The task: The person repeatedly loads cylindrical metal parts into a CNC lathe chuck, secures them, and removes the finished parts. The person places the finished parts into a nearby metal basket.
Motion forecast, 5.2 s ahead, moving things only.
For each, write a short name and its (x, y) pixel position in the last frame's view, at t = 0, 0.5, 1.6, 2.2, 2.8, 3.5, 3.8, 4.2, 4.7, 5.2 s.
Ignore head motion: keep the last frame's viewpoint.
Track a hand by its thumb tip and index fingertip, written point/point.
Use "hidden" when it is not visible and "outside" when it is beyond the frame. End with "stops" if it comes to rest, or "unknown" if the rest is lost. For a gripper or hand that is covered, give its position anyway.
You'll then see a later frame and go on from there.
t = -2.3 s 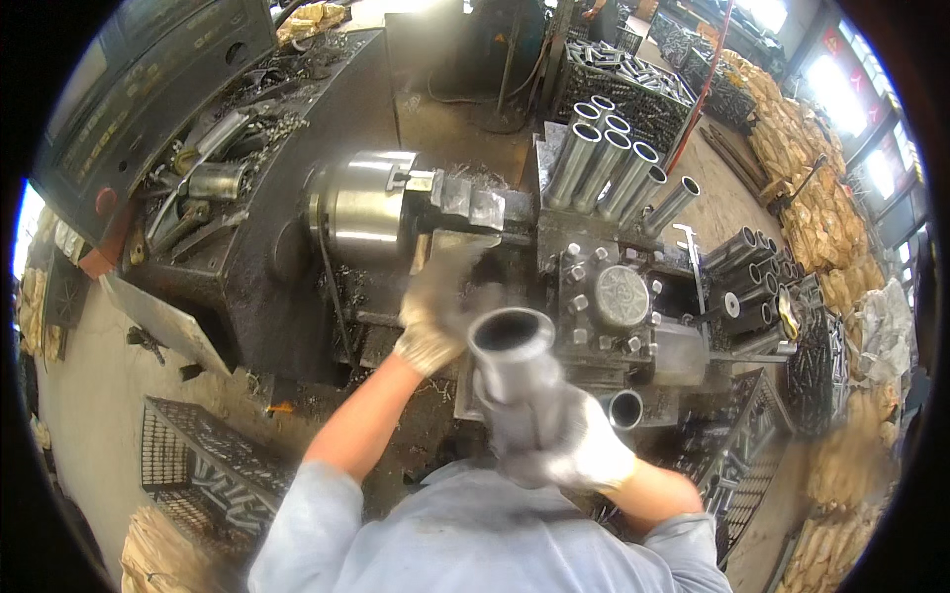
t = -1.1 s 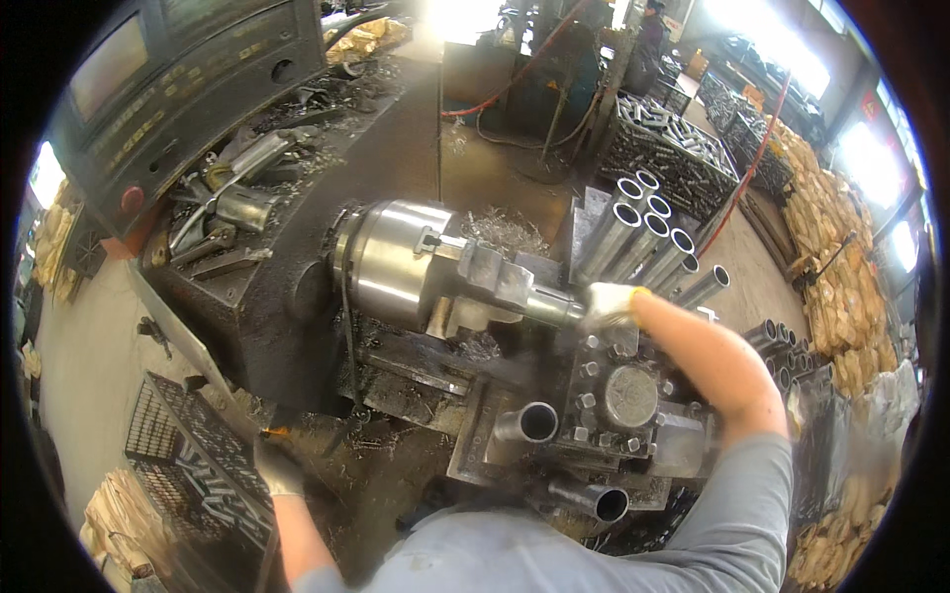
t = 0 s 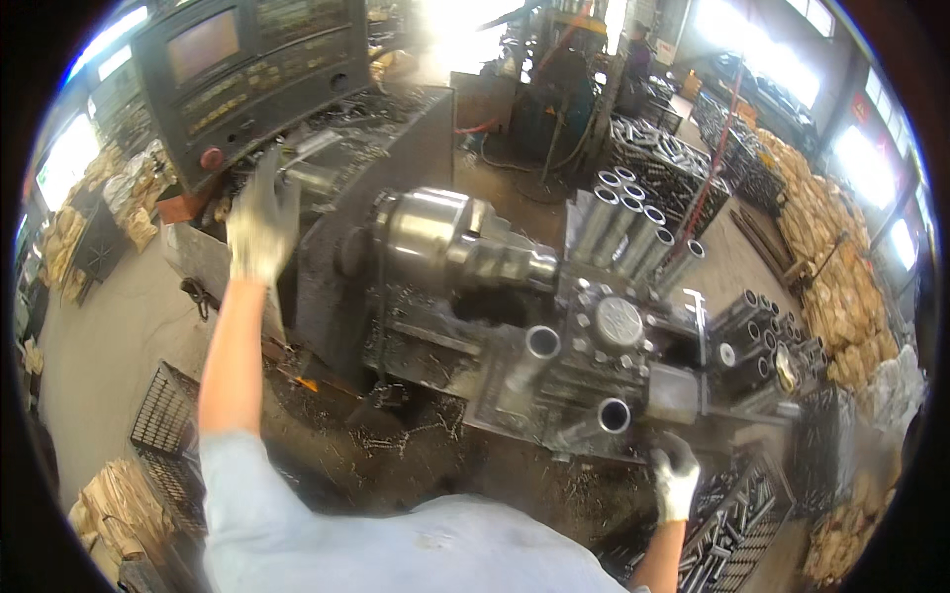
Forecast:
steel tube: (595, 424) (573, 435) hidden hidden hidden hidden hidden hidden hidden hidden
left hand: (291, 181)/(275, 150) (434, 552)/(427, 541) outside unknown
right hand: (656, 456)/(663, 436) (563, 445)/(563, 443) unknown

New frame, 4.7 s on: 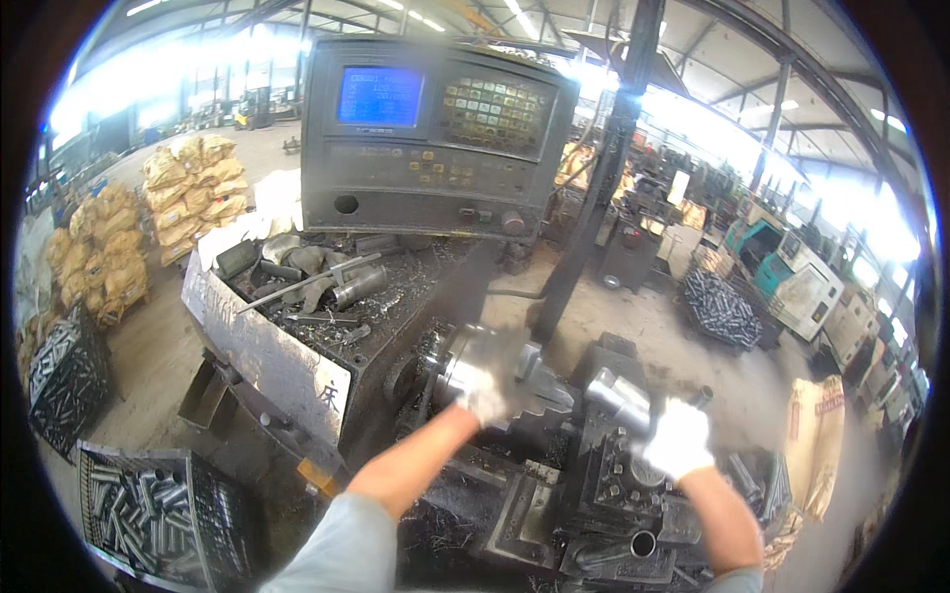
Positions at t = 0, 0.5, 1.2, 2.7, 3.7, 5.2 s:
steel tube: (619, 551) (619, 551) (569, 567) (575, 409) (579, 406) hidden
steel tube: (623, 402) (530, 531) hidden hidden hidden hidden
steel half sleeve: (620, 412) (506, 552) (496, 562) hidden hidden hidden
steel half sleeve: (631, 396) (540, 527) (539, 525) hidden hidden hidden
left hand: (544, 388)/(530, 346) (507, 525)/(519, 523) (498, 520)/(519, 544) (306, 492)/(321, 489) (430, 331)/(431, 285) unknown
right hand: (634, 444)/(654, 417) (514, 589)/(528, 577) (555, 561)/(568, 537) (584, 435)/(587, 422) (599, 532)/(597, 514) unknown

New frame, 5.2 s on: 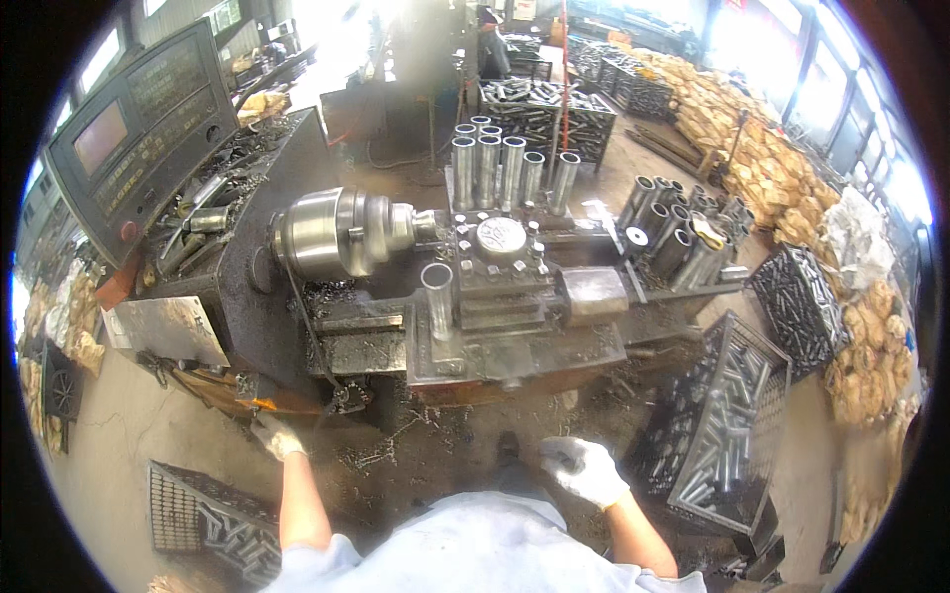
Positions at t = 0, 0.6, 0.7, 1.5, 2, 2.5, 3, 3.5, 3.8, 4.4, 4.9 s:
steel tube: (425, 225) (425, 225) (425, 225) (425, 225) (419, 226) (401, 237) (443, 371) (520, 337) stops
steel tube: (439, 302) (439, 302) (439, 302) (439, 302) (439, 302) (439, 302) (439, 302) (442, 295) (380, 321) (384, 298) (432, 226)
steel half sleeve: hidden hidden hidden hidden hidden (412, 258) (412, 401) (428, 371) (366, 343) (393, 322) hidden
steel half sleeve: hidden hidden hidden hidden hidden (428, 246) (424, 362) (424, 362) (424, 382) (397, 300) hidden
left hand: (260, 412)/(260, 413) (378, 452)/(383, 457) (384, 456)/(389, 460) (363, 484)/(358, 486) (400, 528)/(393, 526) (378, 369)/(375, 349) (392, 376)/(415, 374) (465, 319)/(437, 277) (344, 305)/(368, 306) (353, 275)/(362, 250) (349, 238)/(354, 192)
right hand: (547, 464)/(547, 445) (456, 237)/(448, 233) (452, 244)/(446, 240) (435, 202)/(442, 200) (437, 248)/(449, 244) (456, 277)/(456, 238) (455, 422)/(456, 399) (514, 383)/(524, 366) (434, 401)/(443, 380) (381, 332)/(395, 299) (462, 241)/(463, 226)

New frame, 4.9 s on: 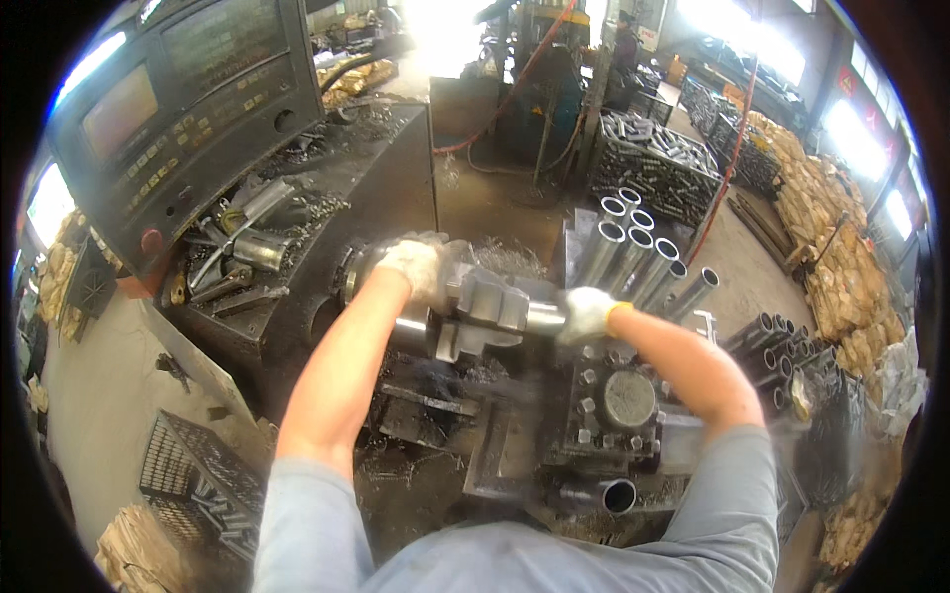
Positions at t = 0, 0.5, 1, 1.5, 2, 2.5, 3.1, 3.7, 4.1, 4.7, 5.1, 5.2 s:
steel tube: (600, 494) (600, 494) (600, 494) (600, 494) (600, 498) outside hidden hidden hidden hidden hidden hidden
left hand: (441, 307)/(460, 247) (293, 462)/(308, 469) (281, 457)/(288, 460) (219, 217)/(193, 179) (453, 558)/(446, 546) outside outside outside outside outside stops
right hand: (567, 338)/(571, 317) (566, 350)/(573, 339) (608, 321)/(608, 279) (700, 467)/(707, 451) (611, 505)/(626, 469) (447, 578)/(453, 565) unknown

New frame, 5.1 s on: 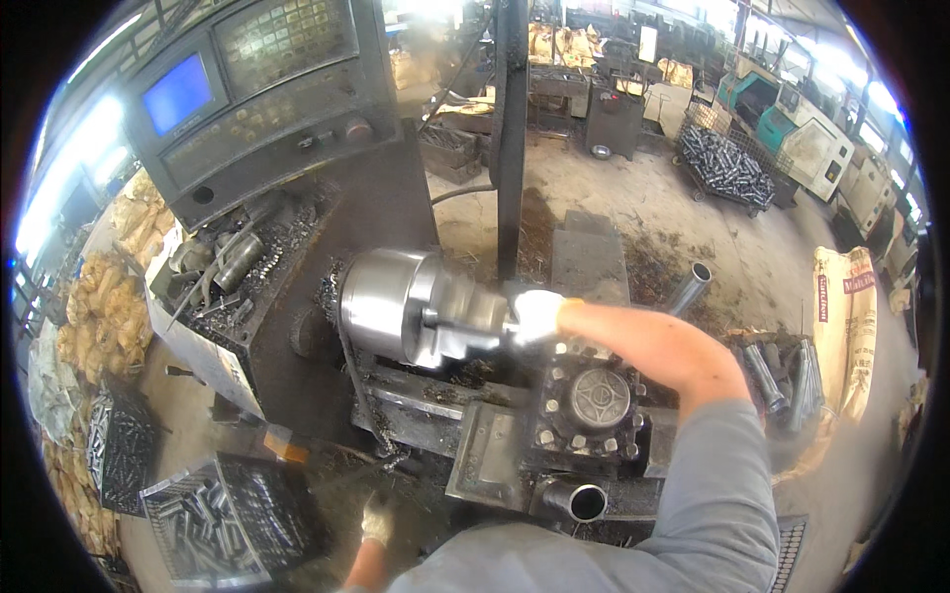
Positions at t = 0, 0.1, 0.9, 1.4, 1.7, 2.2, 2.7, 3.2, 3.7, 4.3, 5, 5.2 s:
steel tube: (572, 500) (572, 500) (572, 500) (572, 500) (568, 505) (387, 480) (427, 351) (520, 325) (507, 319) (532, 326) (521, 324) (524, 321)
steel tube: (505, 323) (512, 324) (436, 441) (600, 573) hidden hidden hidden hidden hidden hidden hidden hidden
steel half sleeve: hidden hidden (453, 445) (451, 487) (458, 496) (396, 468) (470, 380) hidden hidden hidden hidden hidden
steel half sleeve: hidden hidden (461, 429) (475, 484) (475, 484) (475, 466) (477, 363) hidden hidden hidden hidden hidden
left hand: (390, 498)/(388, 496) (391, 510)/(389, 509) (482, 451)/(488, 429) (441, 454)/(471, 465) (447, 466)/(476, 472) (401, 437)/(420, 443) (415, 296)/(438, 262) (457, 352)/(458, 337) (427, 446)/(428, 442) (432, 459)/(433, 452) (397, 474)/(398, 465) (355, 495)/(356, 487)
right hand: (519, 349)/(525, 328) (532, 353)/(541, 333) (479, 483)/(506, 433) outside/(619, 588) (590, 525)/(624, 496) (477, 474)/(499, 451) (458, 407)/(486, 345) (553, 358)/(558, 329) (530, 352)/(538, 326) (563, 355)/(579, 351) (539, 355)/(547, 330) (553, 353)/(557, 328)

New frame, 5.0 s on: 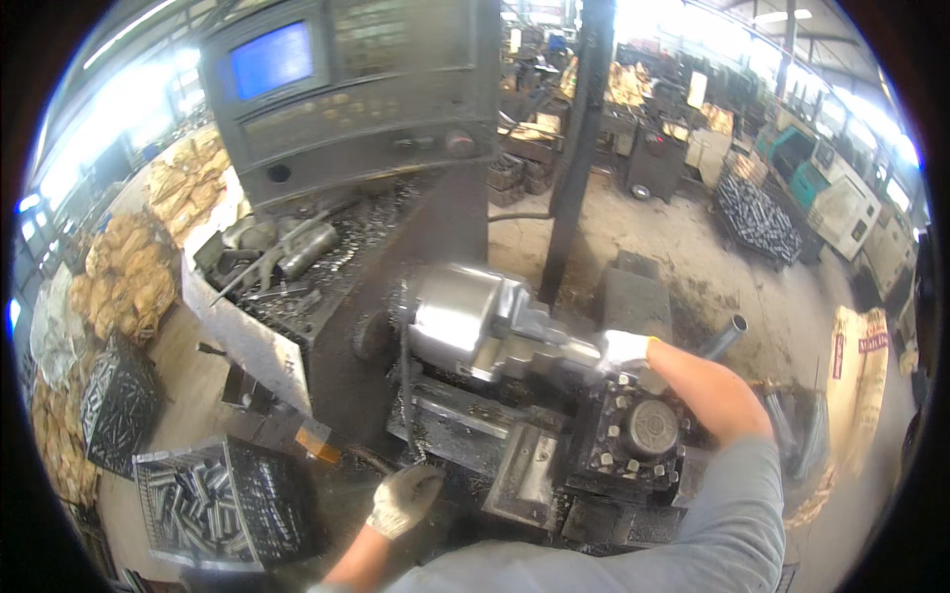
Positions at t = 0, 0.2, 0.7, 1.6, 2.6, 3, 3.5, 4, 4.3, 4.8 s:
steel tube: (579, 353) (583, 350) (635, 307) (525, 376) (587, 352) (574, 347) (573, 342) (577, 350) stops
steel half sleeve: hidden hidden (635, 316) (494, 368) (595, 360) hidden hidden hidden hidden hidden
steel half sleeve: hidden hidden (644, 303) (640, 338) (601, 347) hidden hidden hidden hidden hidden
left hand: (436, 485)/(436, 476) (384, 502)/(386, 494) (485, 439)/(489, 414) (453, 294)/(531, 292) (422, 444)/(426, 433) (356, 460)/(367, 458) (303, 452)/(315, 457) (321, 408)/(303, 386) (409, 195)/(393, 139) (402, 556)/(399, 552)
right hand: (588, 385)/(594, 362) (599, 384)/(602, 360) (640, 349)/(656, 309) (689, 329)/(615, 330) (620, 375)/(629, 353) (576, 369)/(595, 361) (573, 371)/(584, 361) (572, 452)/(572, 421) (507, 521)/(508, 497) (451, 560)/(447, 547)

